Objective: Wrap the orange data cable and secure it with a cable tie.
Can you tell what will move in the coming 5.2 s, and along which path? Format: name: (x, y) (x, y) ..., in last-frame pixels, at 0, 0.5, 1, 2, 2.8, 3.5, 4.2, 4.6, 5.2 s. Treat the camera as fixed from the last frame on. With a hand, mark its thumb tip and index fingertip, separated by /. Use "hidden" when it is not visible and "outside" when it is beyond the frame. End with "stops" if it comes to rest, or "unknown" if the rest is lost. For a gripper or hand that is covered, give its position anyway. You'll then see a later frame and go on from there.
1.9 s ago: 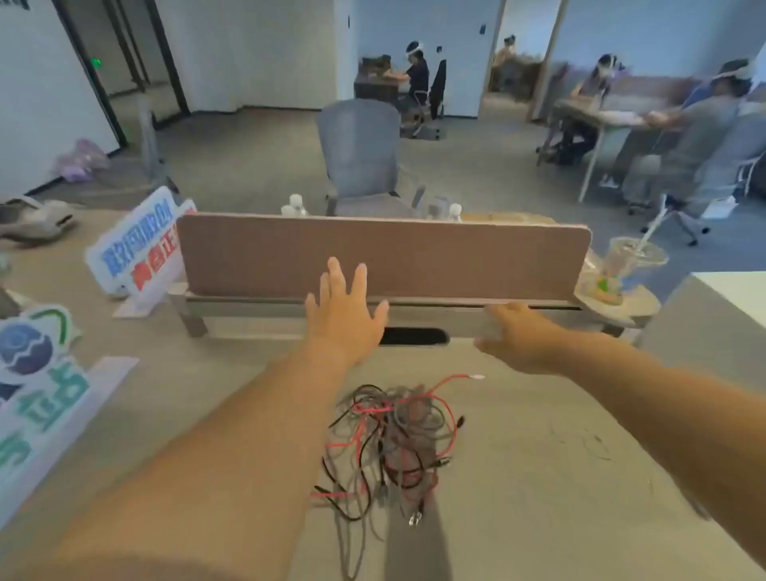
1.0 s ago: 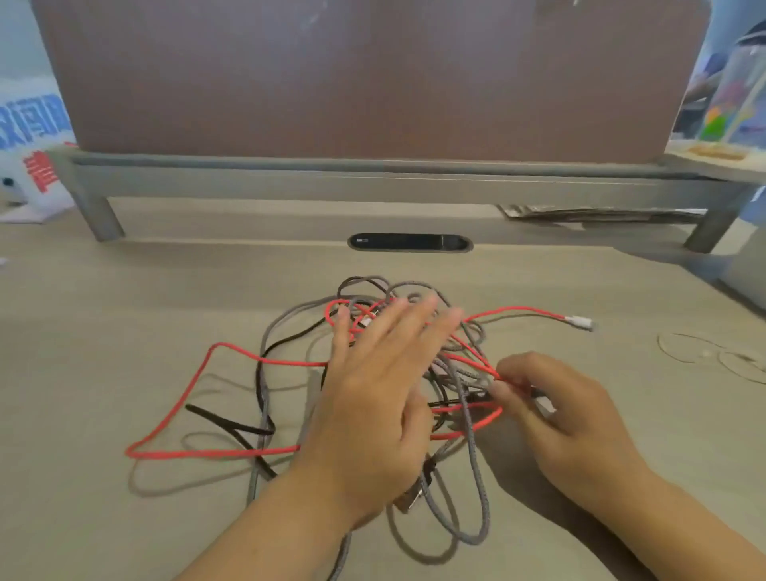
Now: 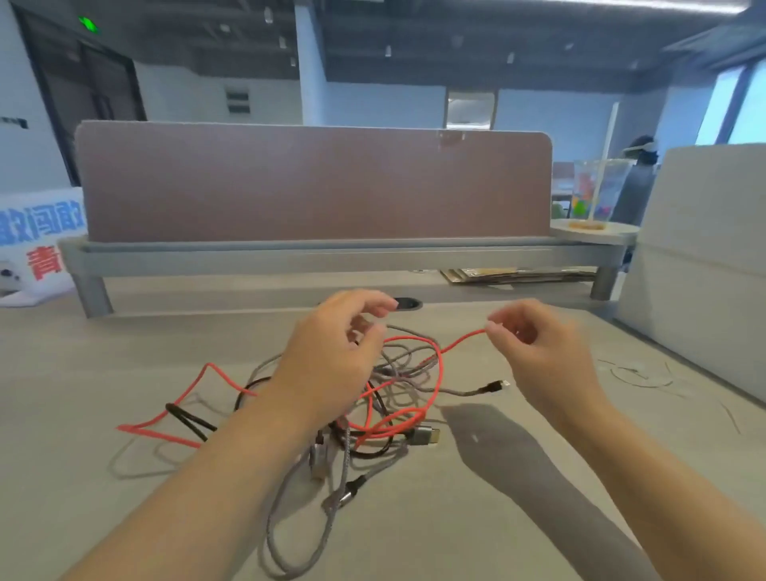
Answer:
orange data cable: (401, 377) (399, 213) (331, 213) (153, 228) (280, 195) (143, 132) (235, 243) (54, 176) (221, 160)
tangle of gray and black cables: (371, 419) (349, 378) (349, 378) (349, 378) (349, 378) (349, 378) (327, 346) (359, 390) (219, 329)
left hand: (383, 321)/(401, 299) (405, 238)/(407, 277) (251, 103)/(291, 126) (101, 123)/(122, 134) (338, 221)/(328, 247) (73, 21)/(124, 92) (313, 262)/(326, 245) (110, 164)/(58, 122) (199, 143)/(226, 150)
right hand: (486, 322)/(484, 324) (513, 172)/(510, 183) (364, 246)/(358, 240) (243, 273)/(267, 300) (322, 196)/(316, 210) (327, 200)/(319, 227) (268, 162)/(264, 183) (382, 363)/(383, 367) (222, 103)/(265, 167)

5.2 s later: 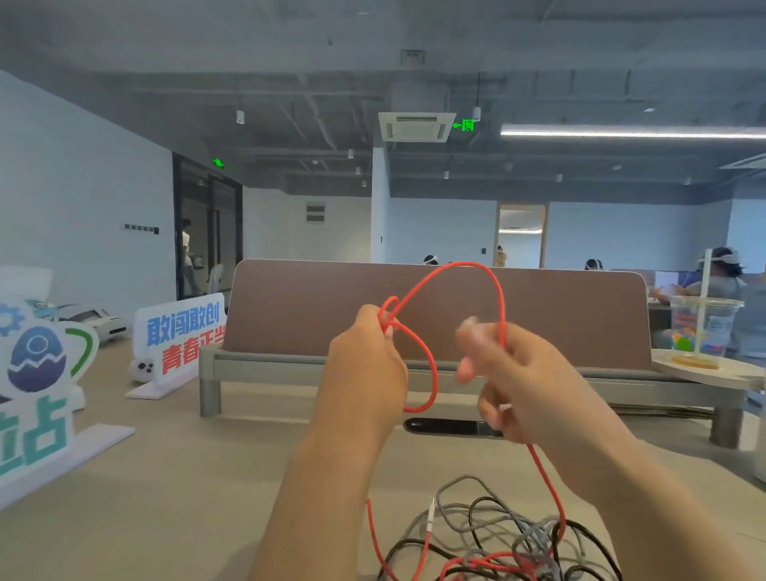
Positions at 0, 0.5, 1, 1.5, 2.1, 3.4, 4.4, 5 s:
orange data cable: (401, 329) (421, 333) (377, 350) (434, 379) (371, 357) (295, 380) (339, 344) (431, 385)
tangle of gray and black cables: (497, 541) (497, 541) (497, 541) (497, 541) (545, 519) (474, 516) (464, 524) (484, 502)
left hand: (378, 311)/(393, 314) (481, 317)/(462, 320) (409, 339)/(390, 327) (504, 353)/(476, 368) (357, 286)/(375, 304) (280, 327)/(284, 334) (338, 300)/(341, 312) (486, 418)/(447, 346)
right hand: (456, 324)/(444, 343) (446, 357)/(445, 378) (394, 410)/(412, 443) (472, 375)/(475, 390) (482, 395)/(493, 427) (614, 445)/(608, 451) (441, 420)/(428, 424) (485, 380)/(462, 369)

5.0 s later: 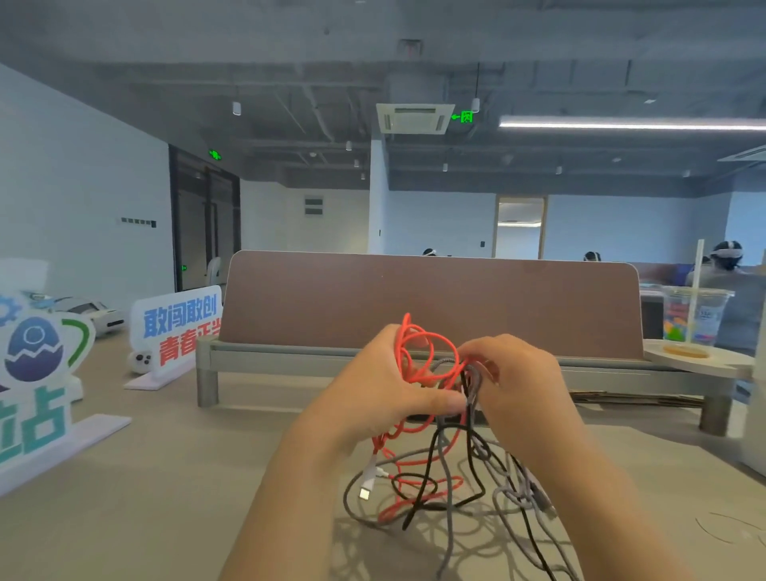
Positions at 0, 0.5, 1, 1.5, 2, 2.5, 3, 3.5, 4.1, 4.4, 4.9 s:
orange data cable: (421, 371) (423, 361) (433, 383) (440, 362) (437, 350) (413, 354) (416, 366) (423, 351) (390, 338) (421, 341) (375, 340)
tangle of gray and black cables: (467, 479) (463, 482) (485, 490) (481, 471) (461, 470) (474, 469) (452, 482) (471, 481) (448, 490) (464, 499) (459, 524)
left hand: (473, 402)/(437, 333) (444, 377)/(428, 336) (489, 408)/(460, 365) (474, 398)/(462, 357) (461, 369)/(455, 337) (409, 373)/(412, 352) (455, 388)/(445, 369) (441, 350)/(417, 354) (412, 336)/(394, 338) (459, 316)/(452, 324) (387, 297)/(389, 306)
right hand: (474, 367)/(452, 356) (472, 356)/(464, 361) (477, 358)/(486, 372) (487, 348)/(480, 335) (472, 339)/(459, 359) (508, 326)/(525, 350) (490, 355)/(484, 365) (517, 338)/(488, 347) (486, 324)/(461, 335) (456, 342)/(479, 370) (424, 463)/(434, 465)

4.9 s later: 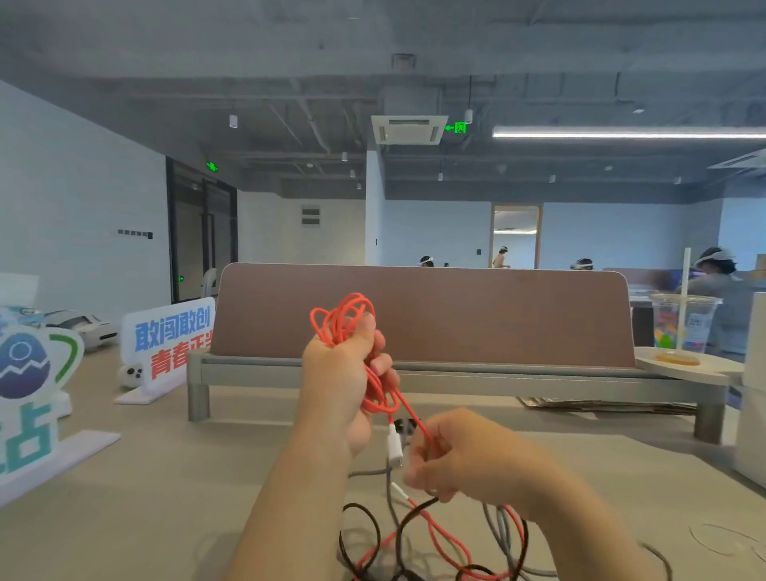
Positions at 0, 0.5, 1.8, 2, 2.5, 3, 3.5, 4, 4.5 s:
orange data cable: (359, 353) (319, 326) (412, 403) (410, 410) (355, 336) (371, 342) (411, 360) (407, 347) (403, 356)
tangle of gray and black cables: (443, 541) (480, 532) (471, 510) (466, 511) (475, 537) (502, 524) (483, 513) (472, 512) (472, 512)
left hand: (371, 310)/(373, 320) (345, 302)/(332, 301) (451, 401)/(442, 400) (452, 397)/(443, 393) (380, 299)/(377, 305) (392, 322)/(378, 314) (454, 339)/(451, 336) (434, 336)/(423, 333) (444, 321)/(433, 328)
right hand: (410, 478)/(419, 480) (459, 434)/(478, 465) (456, 379)/(448, 413) (459, 373)/(450, 399) (458, 484)/(463, 491) (468, 419)/(467, 440) (434, 346)/(429, 370) (438, 353)/(429, 382) (439, 340)/(431, 351)

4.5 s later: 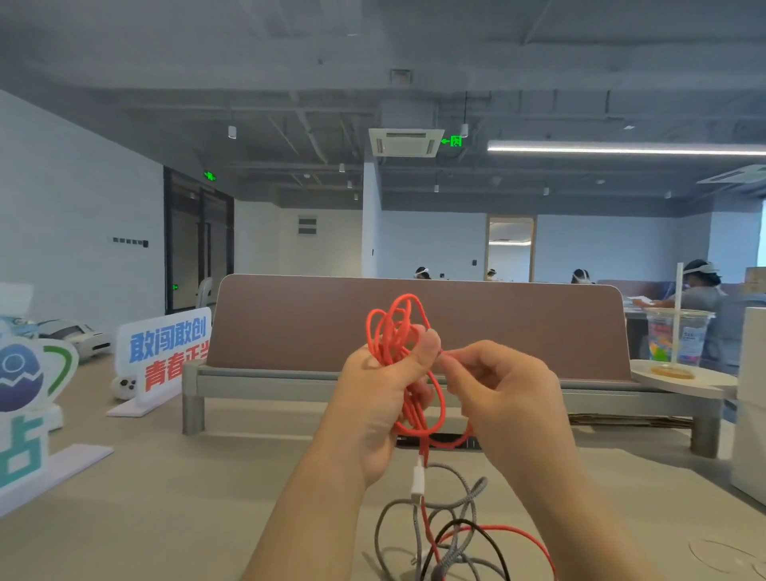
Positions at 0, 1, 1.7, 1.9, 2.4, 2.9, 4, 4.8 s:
orange data cable: (405, 371) (335, 371) (324, 362) (401, 431) outside (329, 567) (316, 529) (330, 538)
tangle of gray and black cables: (445, 537) (460, 578) (537, 555) outside outside outside outside outside
left hand: (446, 337)/(434, 344) (343, 320)/(339, 341) (353, 326)/(349, 337) (433, 419)/(432, 417) outside/(417, 559) (342, 537)/(339, 540) (327, 507)/(321, 503) (338, 528)/(326, 484)
right hand: (440, 356)/(433, 366) (433, 514)/(454, 540) (498, 492)/(509, 489) (485, 539)/(495, 557) outside outside (501, 538)/(524, 552) (508, 547)/(524, 541)

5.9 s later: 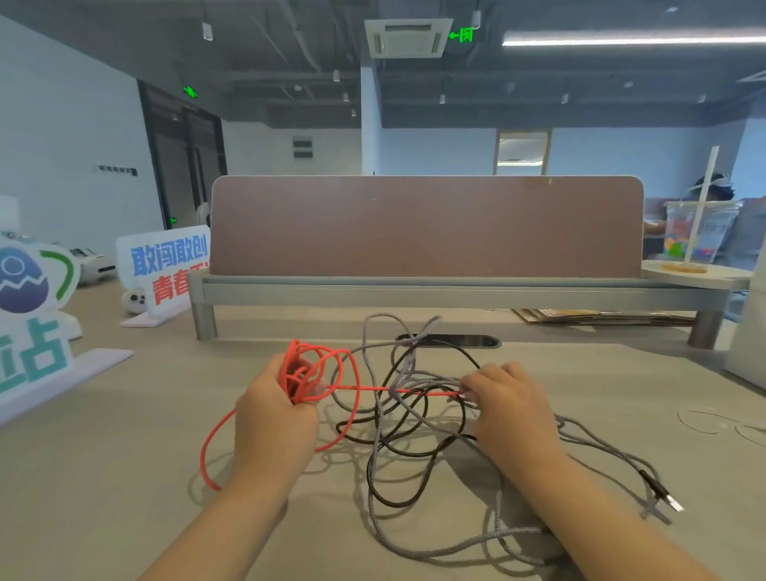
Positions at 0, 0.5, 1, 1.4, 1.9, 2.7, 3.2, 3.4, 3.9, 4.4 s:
orange data cable: (315, 386) (301, 400) (305, 400) (325, 392) (290, 395) (322, 225) (367, 234) (371, 222) (368, 204) (407, 220)
tangle of gray and black cables: (431, 437) (402, 453) (392, 461) (411, 450) (500, 434) (465, 356) stops
left hand: (318, 383)/(322, 372) (299, 405)/(293, 368) (308, 406)/(303, 371) (340, 378)/(319, 392) (315, 388)/(287, 368) (350, 189)/(354, 172) (396, 210)/(402, 195) (397, 174)/(401, 173) (396, 166)/(415, 137) (424, 218)/(461, 183)
right hand: (487, 419)/(463, 397) (470, 420)/(459, 379) (401, 407)/(391, 395) (421, 401)/(418, 401) (550, 397)/(537, 392) (536, 215)/(522, 250) (441, 206)/(434, 206) (438, 214)/(433, 221) (414, 213)/(409, 227) (402, 209)/(410, 236)

